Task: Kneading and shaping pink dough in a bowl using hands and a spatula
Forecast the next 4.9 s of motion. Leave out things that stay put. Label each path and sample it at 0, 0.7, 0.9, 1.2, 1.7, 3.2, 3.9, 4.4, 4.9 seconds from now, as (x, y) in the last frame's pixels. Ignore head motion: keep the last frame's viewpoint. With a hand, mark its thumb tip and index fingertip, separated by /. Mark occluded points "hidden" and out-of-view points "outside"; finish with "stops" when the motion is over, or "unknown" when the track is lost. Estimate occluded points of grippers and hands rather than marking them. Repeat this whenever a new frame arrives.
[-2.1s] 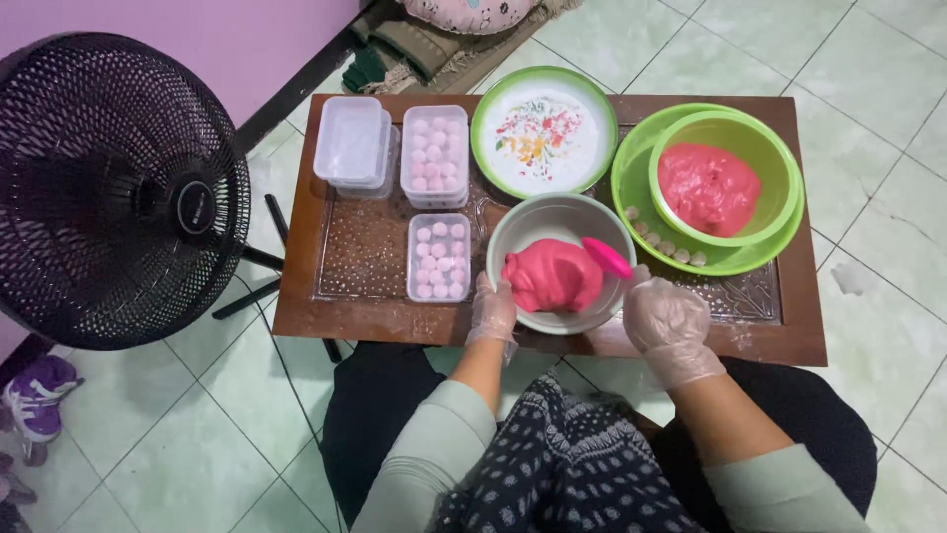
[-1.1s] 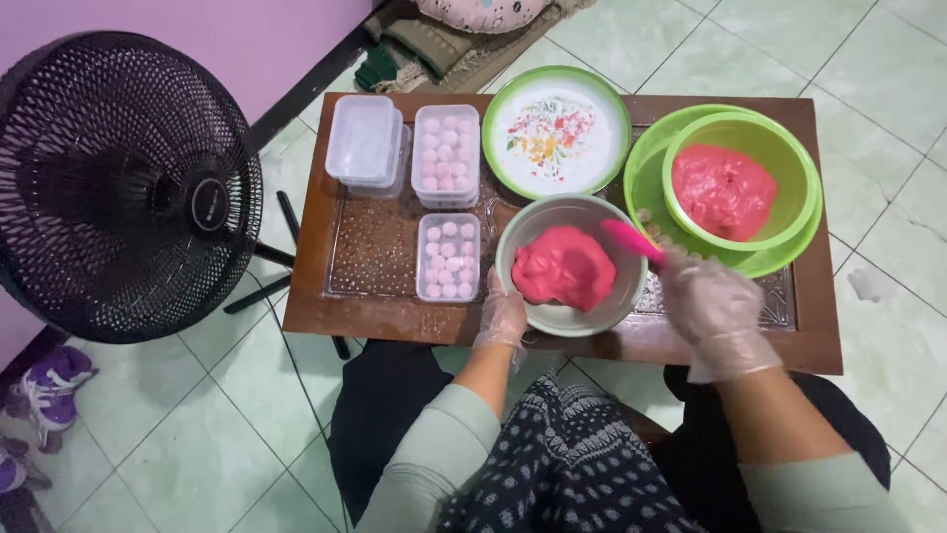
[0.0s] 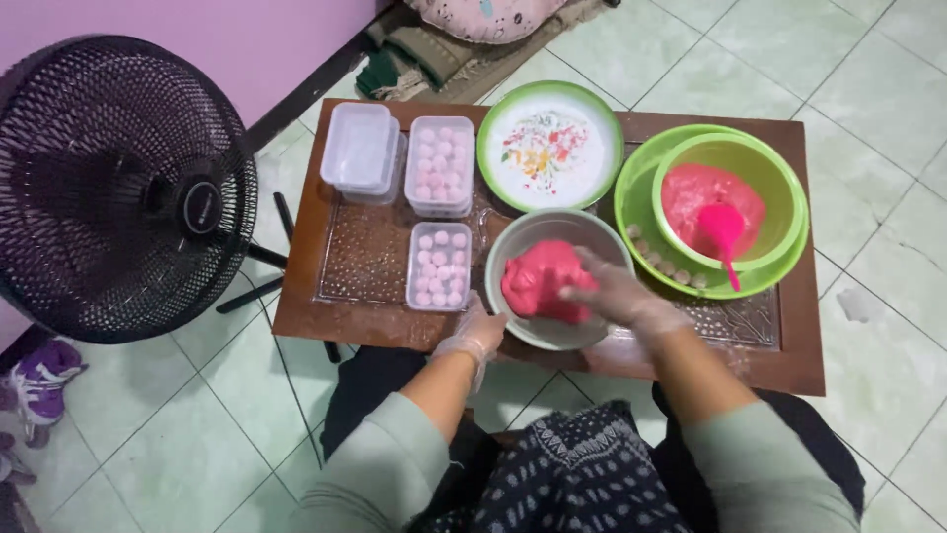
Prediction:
smooth lump of pink dough: (546, 281) (543, 296) (542, 298) (540, 290) (532, 300) (550, 309) (582, 271) (549, 297) (551, 297)
left hand: (511, 316)/(475, 296) (508, 312)/(486, 291) (507, 308)/(486, 288) (506, 309)/(487, 291) (505, 308)/(490, 294) (499, 298)/(485, 286) (503, 327)/(478, 301) stops
right hand: (563, 290)/(576, 261) (539, 308)/(531, 291) (550, 332)/(545, 287) (561, 260)/(563, 248) (507, 316)/(511, 286) (545, 343)/(523, 304) (590, 282)/(595, 252) (556, 339)/(540, 323) (577, 261)/(586, 253)

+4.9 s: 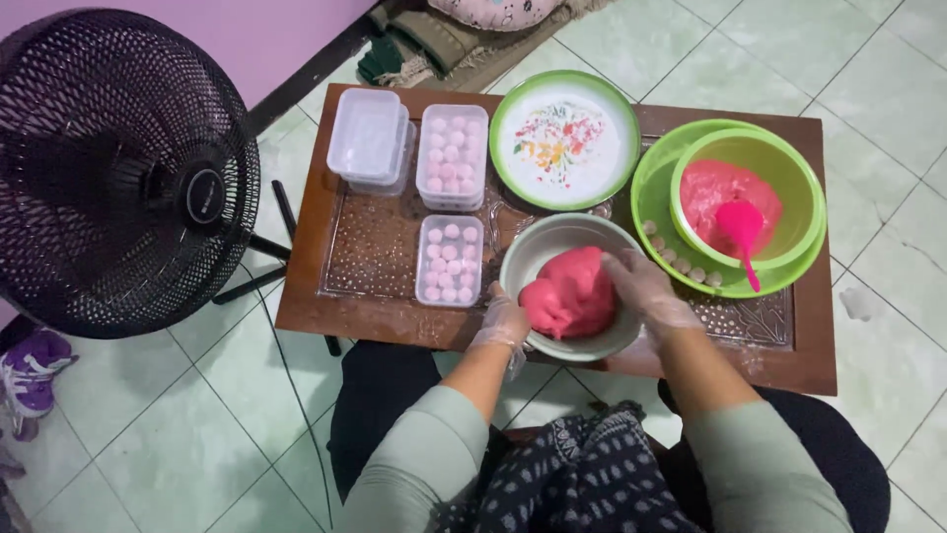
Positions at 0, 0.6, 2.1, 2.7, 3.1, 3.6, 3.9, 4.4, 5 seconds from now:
smooth lump of pink dough: (570, 293) (552, 313) (566, 304) (635, 253) (564, 288) (554, 307) (562, 303) (594, 281) (561, 291)
left hand: (519, 316)/(495, 291) (519, 313)/(496, 290) (514, 299)/(501, 280) (518, 306)/(505, 289) (516, 308)/(500, 282) (512, 289)/(500, 282) (508, 296)/(498, 282) (510, 300)/(496, 282) (510, 306)/(500, 291)
right hand: (598, 256)/(606, 248) (564, 340)/(549, 316) (561, 284)/(564, 263) (637, 267)/(657, 244) (565, 326)/(560, 299) (526, 318)/(532, 267) (559, 299)/(555, 272) (607, 277)/(597, 252) (571, 332)/(549, 310)

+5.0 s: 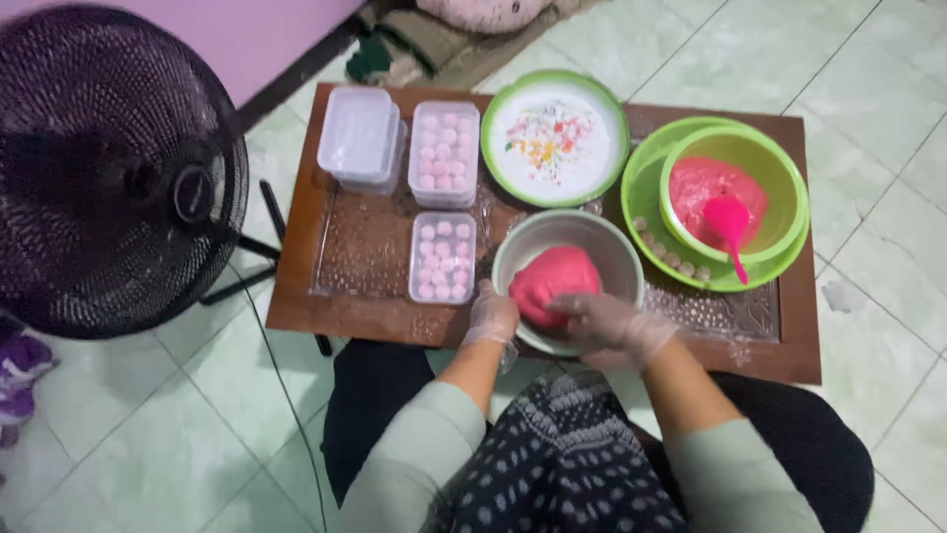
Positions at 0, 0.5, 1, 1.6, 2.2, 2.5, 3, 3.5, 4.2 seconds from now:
smooth lump of pink dough: (553, 287) (546, 288) (561, 307) (600, 271) (568, 282) (566, 285) (560, 289) (558, 307) (558, 318)
right hand: (564, 327)/(542, 307) (537, 296)/(554, 247) (585, 309)/(566, 287) (608, 273)/(611, 245) (584, 301)/(576, 287) (604, 271)/(596, 244) (555, 278)/(564, 248) (572, 329)/(570, 297) (538, 332)/(537, 275)

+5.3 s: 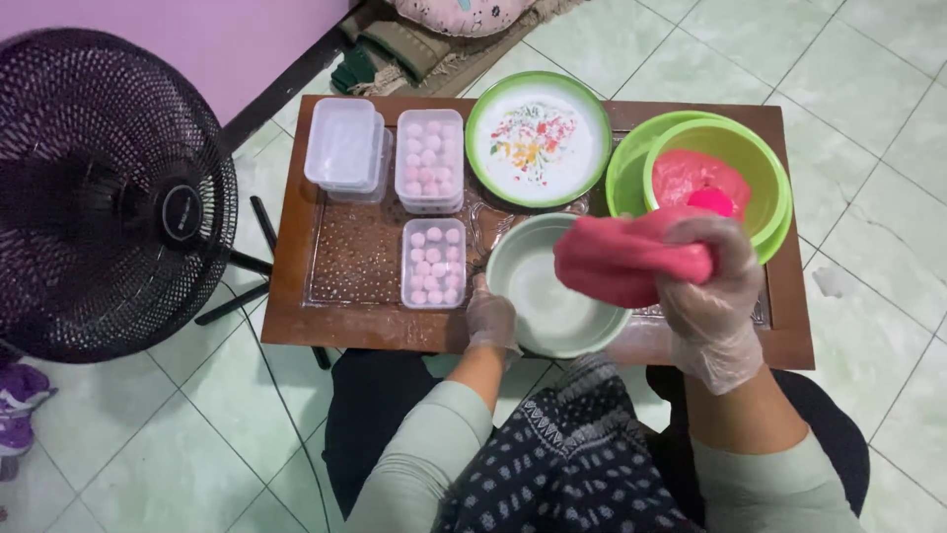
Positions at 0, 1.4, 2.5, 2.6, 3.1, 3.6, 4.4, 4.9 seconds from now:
smooth lump of pink dough: (624, 259) (548, 293) (545, 295) (538, 303) (570, 314) (568, 307) (547, 330) (578, 302)
right hand: (632, 258)/(659, 244) (557, 278)/(557, 259) (527, 272)/(538, 254) (511, 292)/(521, 263) (601, 327)/(588, 318) (552, 262)/(565, 255) (554, 353)/(520, 312) (585, 296)/(567, 277)

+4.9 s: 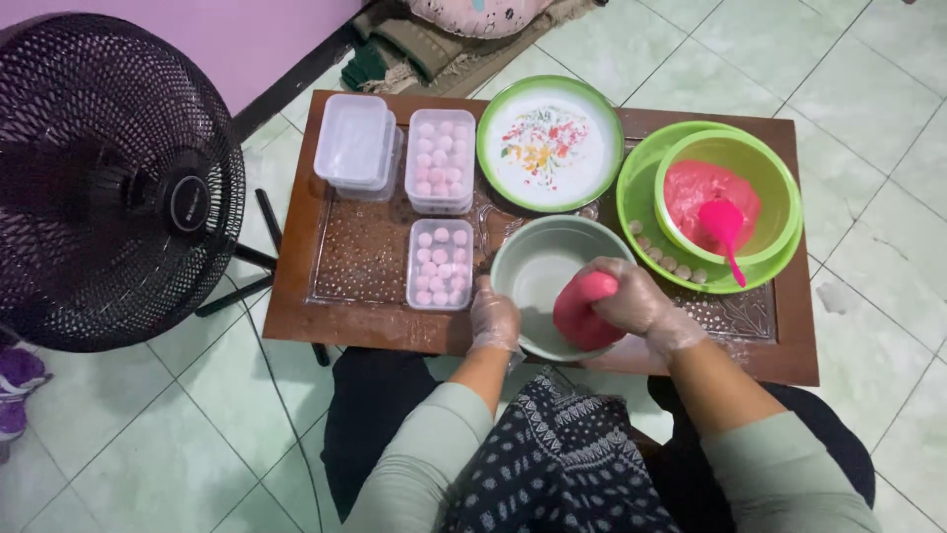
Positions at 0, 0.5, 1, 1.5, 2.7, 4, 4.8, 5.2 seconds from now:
smooth lump of pink dough: (589, 309) (591, 269) (557, 288) (538, 301) (548, 320) (587, 270) (549, 302) (551, 319)
right hand: (596, 303)/(579, 284) (588, 284)/(590, 274) (581, 266)/(588, 250) (524, 302)/(533, 279) (529, 328)/(527, 289) (585, 315)/(577, 272) (521, 285)/(542, 269) (563, 314)/(541, 296)

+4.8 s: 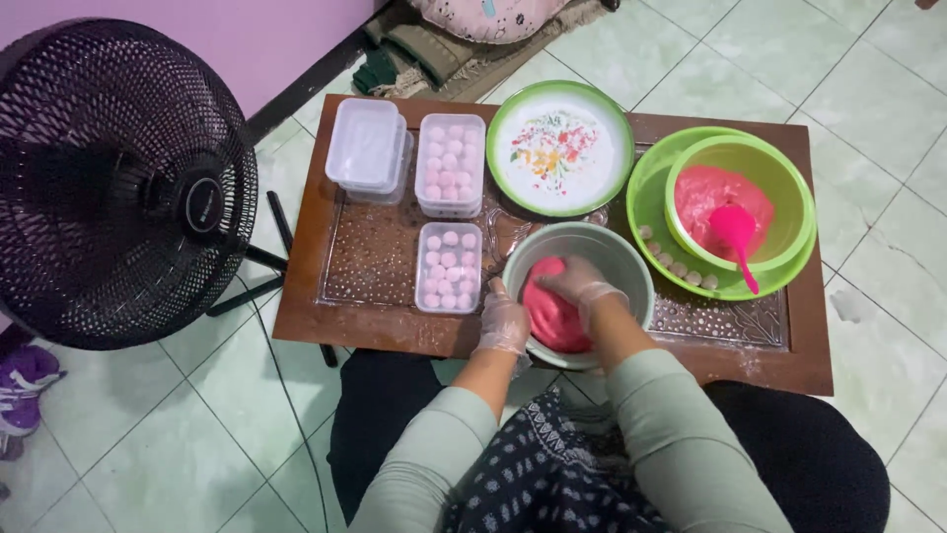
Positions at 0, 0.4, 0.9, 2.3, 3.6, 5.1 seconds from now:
smooth lump of pink dough: (556, 306) (558, 323) (595, 314) (576, 293) (588, 295) (562, 287)
right hand: (529, 289)/(550, 274) (571, 319)/(549, 301) (616, 295)/(609, 275) (612, 277)/(614, 267) (599, 285)/(589, 262) (548, 330)/(526, 284)

